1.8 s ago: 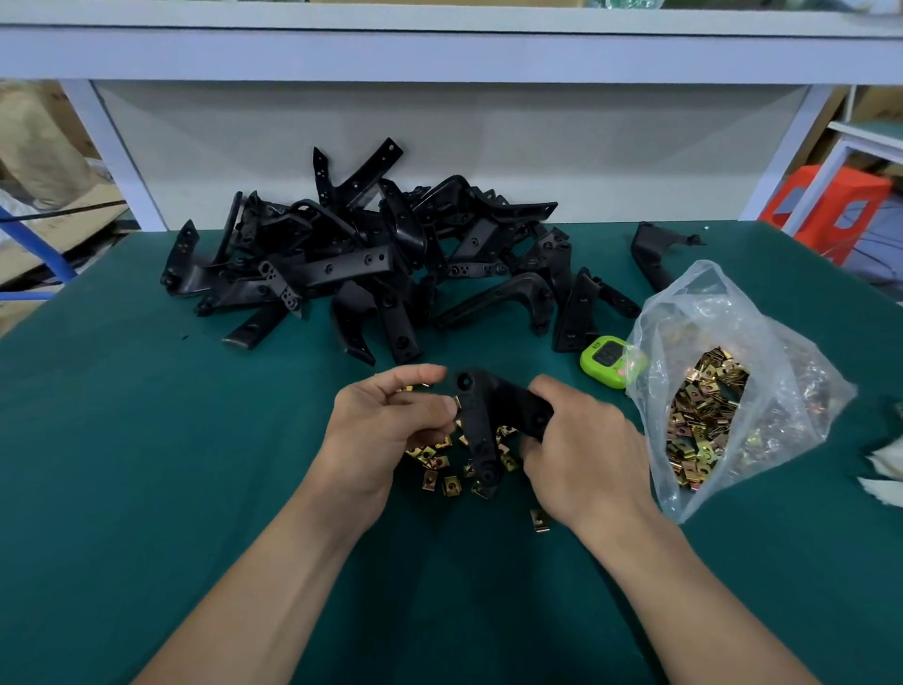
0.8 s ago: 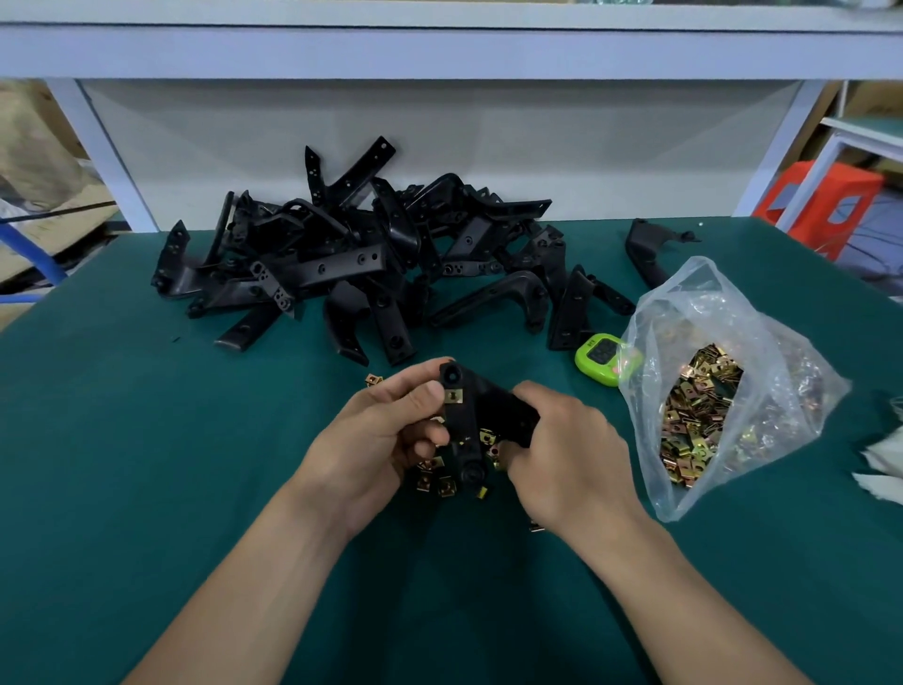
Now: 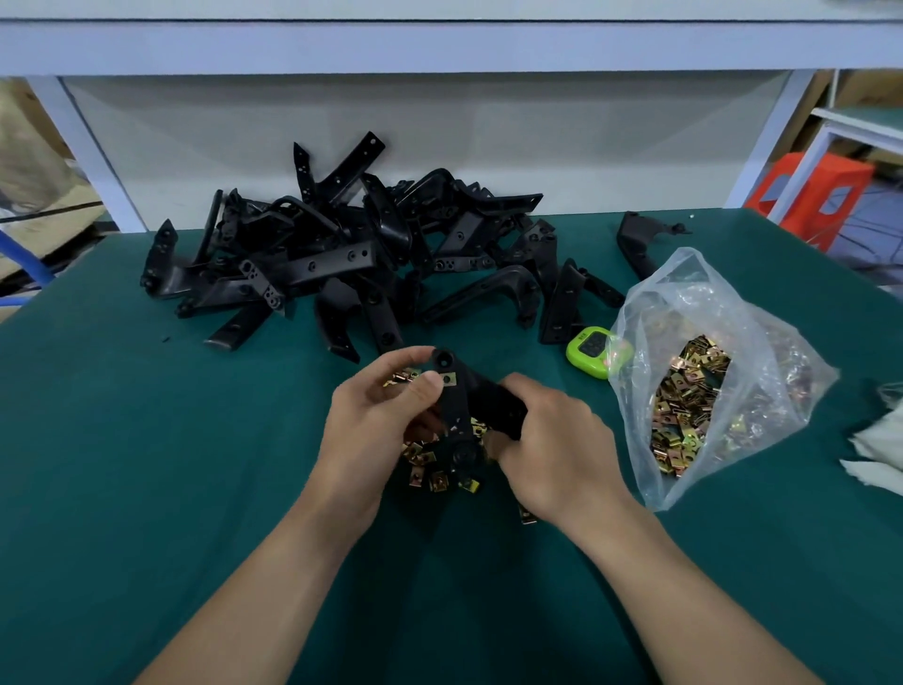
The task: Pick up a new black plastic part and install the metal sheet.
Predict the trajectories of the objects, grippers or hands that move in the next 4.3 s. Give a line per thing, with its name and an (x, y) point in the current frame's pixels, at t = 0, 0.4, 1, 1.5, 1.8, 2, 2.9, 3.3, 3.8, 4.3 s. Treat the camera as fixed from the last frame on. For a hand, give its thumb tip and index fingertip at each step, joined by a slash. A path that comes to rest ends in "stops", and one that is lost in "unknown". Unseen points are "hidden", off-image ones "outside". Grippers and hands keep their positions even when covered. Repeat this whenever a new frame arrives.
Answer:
black plastic angled bracket: (483, 398) (526, 368) (517, 373) (509, 377) (504, 378) (503, 379) (495, 392) (490, 396) stops
small brass metal clip: (447, 380) (515, 316) (501, 325) (485, 337) (475, 344) (475, 350) (458, 380) (455, 389) (446, 404) (451, 373)
small brass metal clip: hidden hidden hidden hidden hidden (439, 381) (451, 424) (454, 437) (452, 451) (466, 424)
left hand: (440, 374)/(441, 354) (484, 456)/(500, 425) (475, 440)/(478, 434) (455, 405)/(450, 375) (420, 383)/(445, 368) (455, 391)/(440, 358) (454, 431)/(460, 380) (457, 450)/(460, 383) (447, 466)/(470, 400) (474, 438)/(465, 376)
right hand: (490, 427)/(498, 407) (517, 393)/(522, 385) (507, 400)/(515, 390) (501, 402)/(514, 389) (503, 408)/(514, 391) (509, 409)/(517, 393) (509, 418)/(511, 398) (504, 422)/(512, 407) (515, 430)/(517, 415) (487, 427)/(492, 404)

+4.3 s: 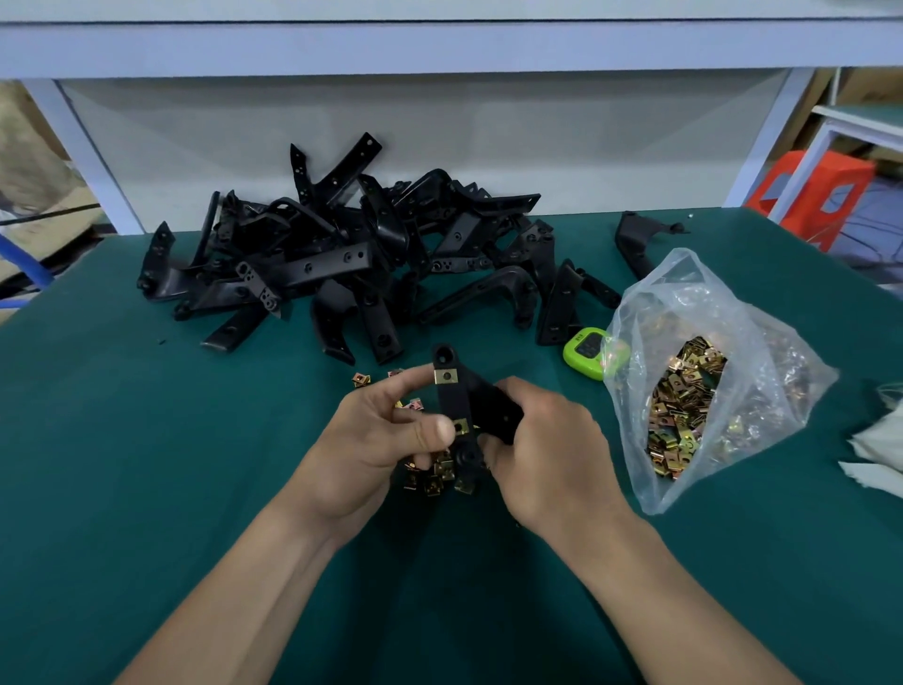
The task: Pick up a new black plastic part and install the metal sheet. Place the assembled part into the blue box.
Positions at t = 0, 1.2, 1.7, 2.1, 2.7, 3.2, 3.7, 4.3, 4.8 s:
black plastic angled bracket: (483, 404) (483, 382) (479, 385) (473, 388) (519, 367) outside hidden hidden hidden
small brass metal clip: (446, 376) (447, 361) (440, 367) (434, 374) (456, 315) outside hidden hidden hidden
small brass metal clip: (460, 427) (442, 405) (438, 412) (431, 418) (738, 465) outside hidden hidden hidden
left hand: (467, 441)/(460, 379) (469, 416)/(460, 400) (468, 417)/(465, 387) (458, 416)/(452, 371) (464, 369)/(455, 328) outside outside (668, 319)/(786, 284) (384, 429)/(397, 400)
right hand: (483, 430)/(488, 406) (498, 413)/(492, 378) (492, 422)/(494, 372) (494, 422)/(488, 375) (544, 474)/(536, 403) outside outside (675, 279)/(628, 262) (447, 340)/(462, 283)

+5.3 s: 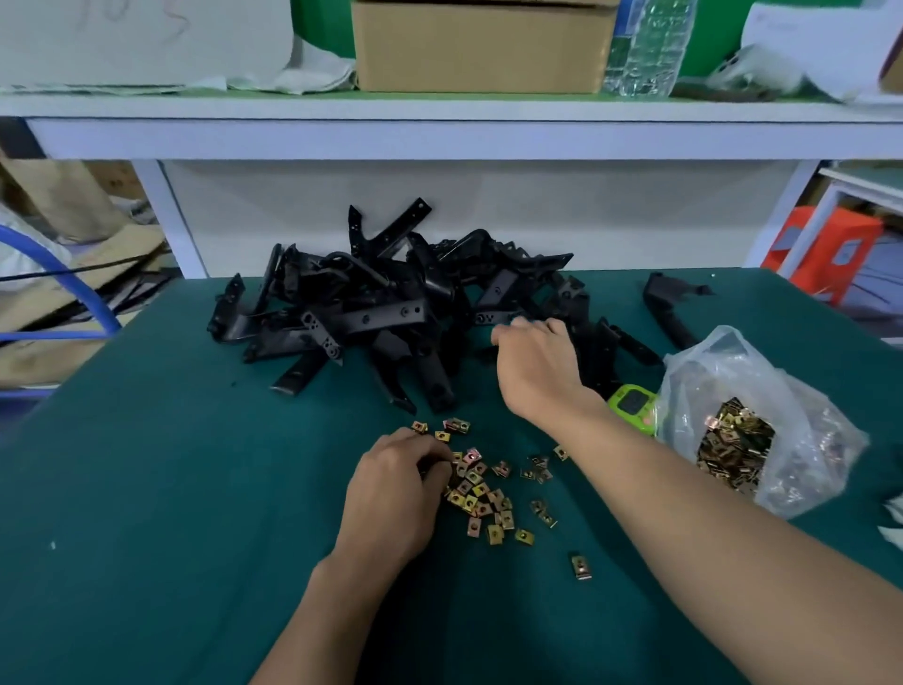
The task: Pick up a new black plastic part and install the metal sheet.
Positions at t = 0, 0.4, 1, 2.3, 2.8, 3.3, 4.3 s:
black plastic angled bracket: (522, 343) (533, 403) (490, 477) (541, 458) (521, 464) (527, 465) (521, 481)
left hand: (448, 458)/(453, 451) (477, 441)/(458, 395) (479, 447)/(485, 410) (458, 485)/(475, 480) (470, 457)/(479, 471) (486, 479)/(496, 463) (486, 456)/(482, 441)
right hand: (519, 363)/(495, 339) (567, 384)/(563, 364) (483, 488)/(482, 428) (529, 478)/(545, 473) (501, 481)/(511, 449) (515, 487)/(525, 464) (523, 506)/(520, 481)

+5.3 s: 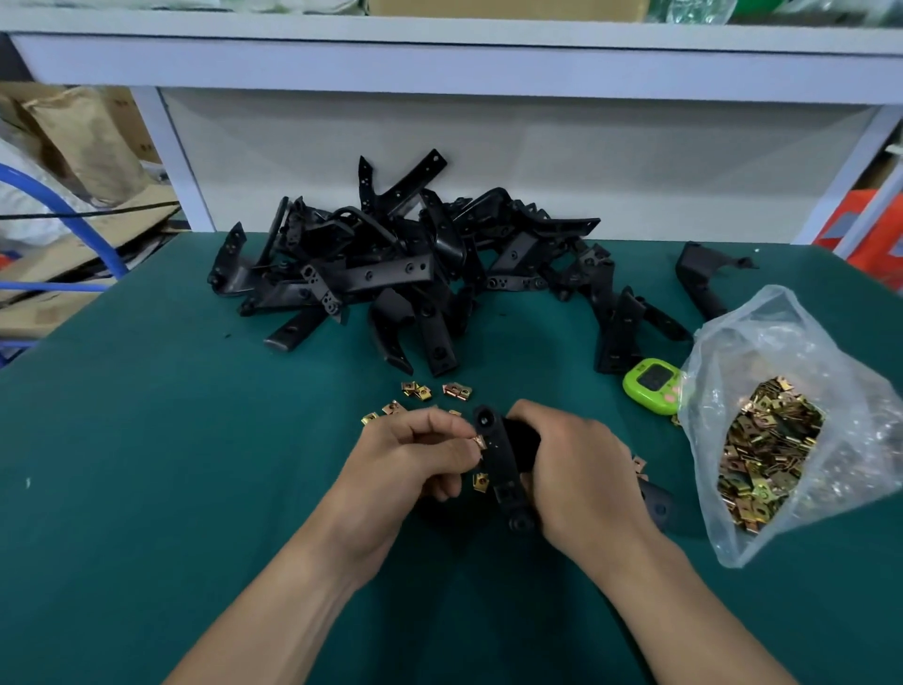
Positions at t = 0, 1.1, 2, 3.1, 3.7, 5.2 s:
black plastic angled bracket: (512, 451) (511, 451) (508, 456) (556, 428) (541, 430) (531, 434)
small brass metal clip: (478, 443) (478, 445) (477, 445) (542, 397) (523, 400) (508, 410)
left hand: (479, 455)/(477, 447) (483, 458)/(476, 437) (473, 440)/(467, 404) (449, 444)/(464, 406) (499, 496)/(502, 483) (484, 430)/(476, 442)
right hand: (526, 471)/(519, 449) (547, 450)/(534, 434) (539, 460)/(526, 439) (559, 453)/(561, 431) (525, 450)/(548, 353) (527, 459)/(521, 412)

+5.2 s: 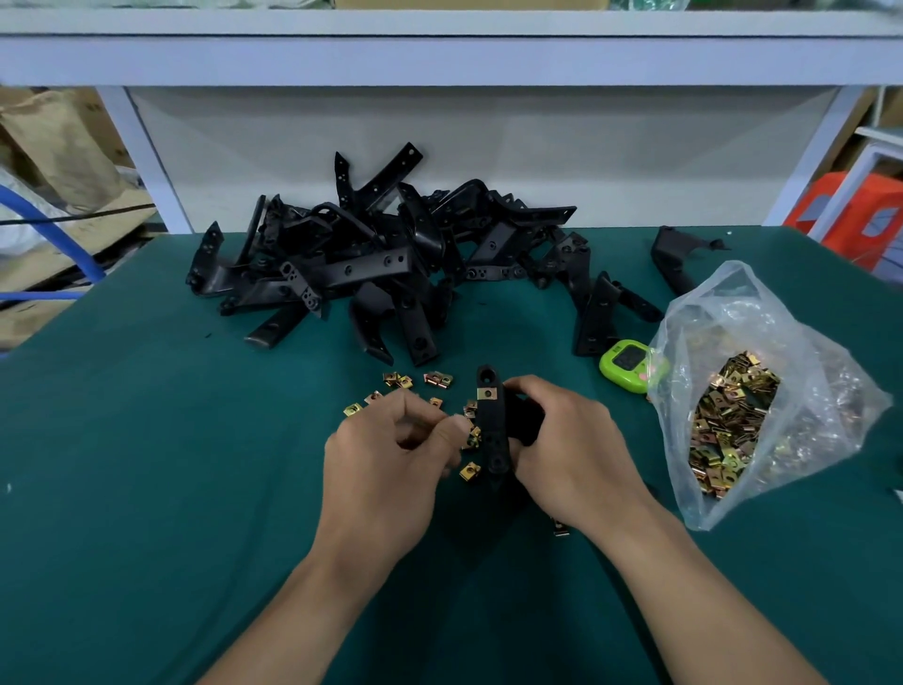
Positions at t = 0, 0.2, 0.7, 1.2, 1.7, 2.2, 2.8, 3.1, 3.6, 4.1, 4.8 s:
black plastic angled bracket: (509, 417) (510, 417) (516, 406) (512, 407) (510, 409) (501, 411) (502, 410) (499, 407) (490, 415) (502, 400) (501, 408)
small brass metal clip: (487, 394) (486, 394) (490, 383) (487, 386) (483, 389) (473, 391) (476, 392) (471, 392) (462, 408) (477, 379) (478, 382)
left hand: (461, 413)/(453, 424) (456, 410)/(447, 414) (463, 431)/(481, 410) (472, 439)/(478, 424) (471, 443)/(474, 432) (460, 440)/(458, 436) (464, 433)/(459, 420) (499, 442)/(466, 402) (498, 445)/(449, 361) (495, 434)/(473, 403) (493, 435)/(433, 483)
right hand: (507, 441)/(499, 396) (505, 439)/(499, 398) (502, 434)/(502, 380) (497, 433)/(497, 378) (498, 436)/(494, 383) (490, 436)/(488, 383) (493, 436)/(491, 391) (503, 425)/(497, 386) (505, 432)/(493, 397) (500, 419)/(503, 368) (495, 434)/(489, 403)

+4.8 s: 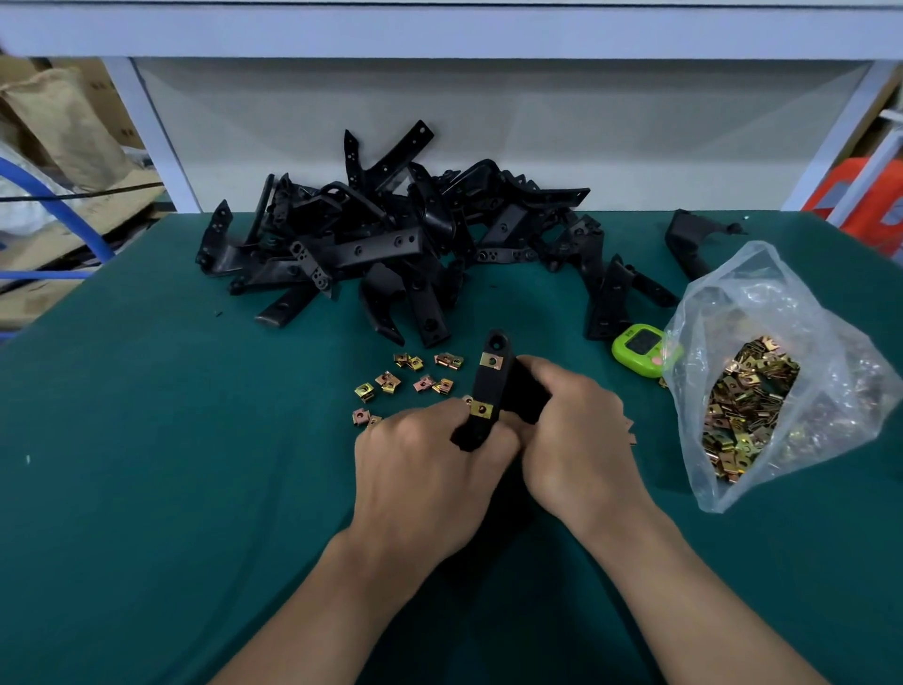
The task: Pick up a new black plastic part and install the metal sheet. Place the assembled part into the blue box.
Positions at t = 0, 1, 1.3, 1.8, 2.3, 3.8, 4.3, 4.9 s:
black plastic angled bracket: (514, 388) (494, 415) (488, 415) (504, 397) (530, 383) (750, 362) outside hidden
small brass metal clip: (491, 362) (465, 390) (467, 393) (486, 370) (516, 354) (681, 270) outside hidden
small brass metal clip: (481, 410) hidden hidden hidden (500, 401) hidden hidden hidden
left hand: (506, 415)/(446, 460) (509, 424)/(482, 467) (522, 439)/(479, 469) (523, 419)/(483, 450) (495, 393)/(496, 442) (619, 318)/(645, 356) outside outside
right hand: (506, 414)/(501, 383) (485, 437)/(462, 390) (490, 448)/(485, 421) (494, 421)/(501, 404) (515, 404)/(535, 393) (786, 454)/(756, 422) outside outside

